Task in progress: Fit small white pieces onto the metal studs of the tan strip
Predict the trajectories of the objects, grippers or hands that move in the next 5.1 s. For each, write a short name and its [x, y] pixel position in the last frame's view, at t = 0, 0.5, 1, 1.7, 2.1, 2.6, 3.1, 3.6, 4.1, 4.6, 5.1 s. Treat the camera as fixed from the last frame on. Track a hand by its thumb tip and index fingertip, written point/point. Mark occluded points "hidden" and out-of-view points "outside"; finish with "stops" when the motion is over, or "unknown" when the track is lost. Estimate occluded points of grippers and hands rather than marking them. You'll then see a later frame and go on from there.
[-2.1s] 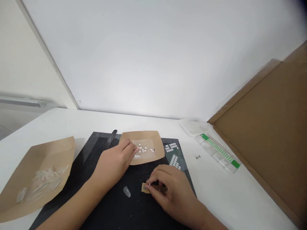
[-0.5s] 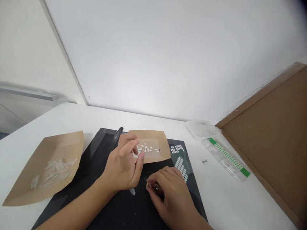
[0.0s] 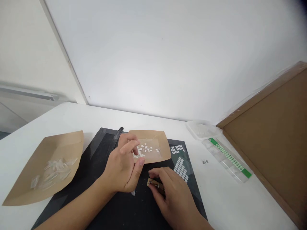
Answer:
tan strip with metal studs: [158, 187] [156, 189] [161, 191] [165, 193] stops
clear sheet with a few rows of white dots: [177, 150] [177, 150] [177, 150] [177, 151] [176, 152] [194, 140] [196, 150] [192, 149] [200, 152] [168, 169] [171, 168]
left hand: [139, 158]/[141, 142] [139, 156]/[139, 141] [144, 155]/[151, 153] [142, 158]/[145, 159] [142, 159]/[145, 159] [142, 158]/[147, 157] [143, 159]/[148, 158] [143, 160]/[149, 159] [149, 162]/[156, 158] [169, 186]/[175, 175] [165, 179]/[171, 183]
right hand: [155, 184]/[150, 176] [153, 186]/[147, 175] [149, 196]/[147, 183] [182, 152]/[187, 149] [188, 152]/[187, 152] [202, 144]/[206, 137] [205, 141]/[207, 141] [199, 144]/[200, 144] [213, 140]/[213, 148] [188, 159]/[189, 169] [189, 154]/[188, 164]

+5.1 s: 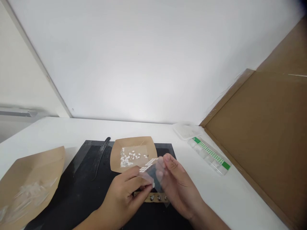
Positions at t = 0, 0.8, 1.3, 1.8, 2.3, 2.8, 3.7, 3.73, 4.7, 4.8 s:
tan strip with metal studs: [152, 197] [152, 197] [151, 197] [152, 193] [147, 192] [155, 190] stops
clear sheet with a few rows of white dots: [154, 171] [185, 155] hidden hidden hidden hidden hidden hidden hidden hidden
small metal stud: [166, 197] [166, 197] [166, 197] [167, 194] [167, 191] [168, 188] [168, 201] stops
small metal stud: [159, 198] [159, 198] [159, 197] [160, 195] [161, 192] [162, 189] [159, 199] stops
small white adhesive piece: hidden [139, 195] [135, 190] [135, 191] [135, 189] [140, 195] [141, 189] [141, 189] [141, 191] [141, 192]
left hand: [148, 183]/[154, 186] [138, 194]/[140, 198] [132, 193]/[133, 195] [132, 193]/[133, 195] [131, 191]/[133, 193] [138, 195]/[141, 197] [139, 188]/[138, 194] [139, 189]/[138, 194] [138, 191]/[140, 195] [139, 191]/[140, 195]
right hand: [167, 155]/[169, 165] [180, 153]/[180, 150] [157, 209]/[154, 188] [144, 204]/[145, 191] [138, 194]/[142, 196] [169, 157]/[172, 161] [165, 199]/[163, 177] [165, 201]/[163, 177] [164, 195]/[162, 187] [163, 194]/[162, 187]

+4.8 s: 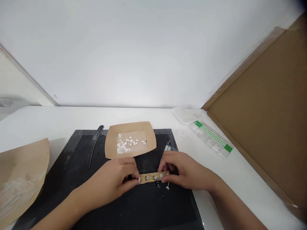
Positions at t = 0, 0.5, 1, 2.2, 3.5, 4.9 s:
small metal stud: [168, 187] [168, 187] [168, 188] [168, 165] [169, 174] [169, 177]
right hand: [163, 181]/[161, 174] [163, 181]/[161, 174] [175, 191]/[169, 187] [170, 162]/[170, 165] [171, 175]/[169, 176] [158, 194]/[160, 178]

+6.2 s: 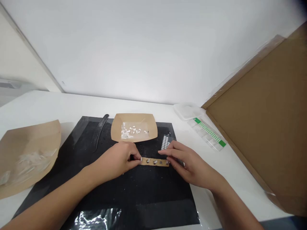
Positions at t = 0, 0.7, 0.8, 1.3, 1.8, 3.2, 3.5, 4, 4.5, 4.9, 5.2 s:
clear false nail tip: hidden hidden hidden hidden [121, 171] [153, 150] [152, 152] [154, 164] [152, 167] hidden hidden
small metal stud: [164, 155] [161, 162] [161, 163] [161, 162] [162, 162] hidden hidden hidden hidden hidden hidden
left hand: [140, 160]/[140, 164] [139, 159]/[139, 164] [139, 160]/[139, 164] [139, 160]/[139, 164] [129, 158]/[130, 163] [147, 150]/[151, 149] [145, 154]/[151, 153] [145, 162]/[148, 166] [146, 169]/[140, 180] [147, 171]/[154, 173] [148, 170]/[159, 170]
right hand: [170, 157]/[159, 154] [168, 163]/[166, 163] [167, 164]/[164, 162] [164, 168]/[159, 158] [167, 166]/[164, 159] [152, 158]/[154, 156] [153, 154]/[154, 153] [153, 168]/[156, 165] [151, 177]/[155, 170] [153, 175]/[154, 171] [159, 166]/[156, 167]

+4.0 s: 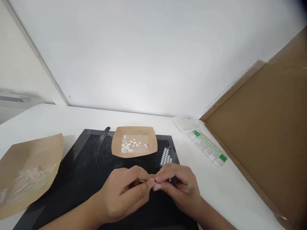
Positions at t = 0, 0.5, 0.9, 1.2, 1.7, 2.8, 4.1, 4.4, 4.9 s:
clear false nail tip: [153, 181] [152, 185] hidden hidden hidden hidden [153, 183] [155, 188] [156, 173]
left hand: [145, 180]/[148, 184] [146, 187]/[140, 200] [146, 190]/[154, 192] [148, 188]/[159, 189] [150, 189]/[159, 192] [152, 191]/[159, 197] [150, 193]/[155, 194] [151, 195]/[154, 195] [141, 192]/[147, 183]
right hand: [153, 186]/[156, 183] [151, 197]/[155, 189] [153, 195]/[154, 191] [159, 184]/[156, 185] [159, 185]/[158, 190] [159, 185]/[159, 191] [156, 201]/[169, 180] [155, 209]/[157, 176] [157, 177]/[157, 166]

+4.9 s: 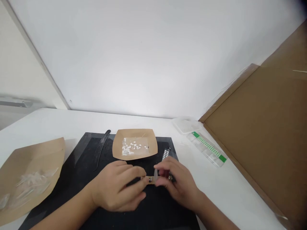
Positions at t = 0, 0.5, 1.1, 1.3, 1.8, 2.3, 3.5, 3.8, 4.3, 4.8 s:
clear false nail tip: [156, 175] [144, 169] [143, 176] [145, 176] [143, 178] [142, 179] hidden hidden hidden hidden
left hand: [142, 194]/[148, 185] [134, 179]/[136, 175] [132, 172]/[135, 174] [132, 169]/[135, 172] [131, 179]/[130, 181] [138, 180]/[129, 184] [142, 185]/[146, 184] [145, 184]/[141, 183] [146, 177]/[138, 183] [146, 177]/[137, 184]
right hand: [157, 179]/[157, 168] [145, 173]/[142, 163] [144, 184]/[143, 172] [145, 184]/[145, 172] [144, 185]/[144, 172] [144, 185]/[143, 173] [143, 186]/[147, 174] [152, 173]/[153, 166] [155, 167]/[154, 167] [156, 168]/[155, 169]

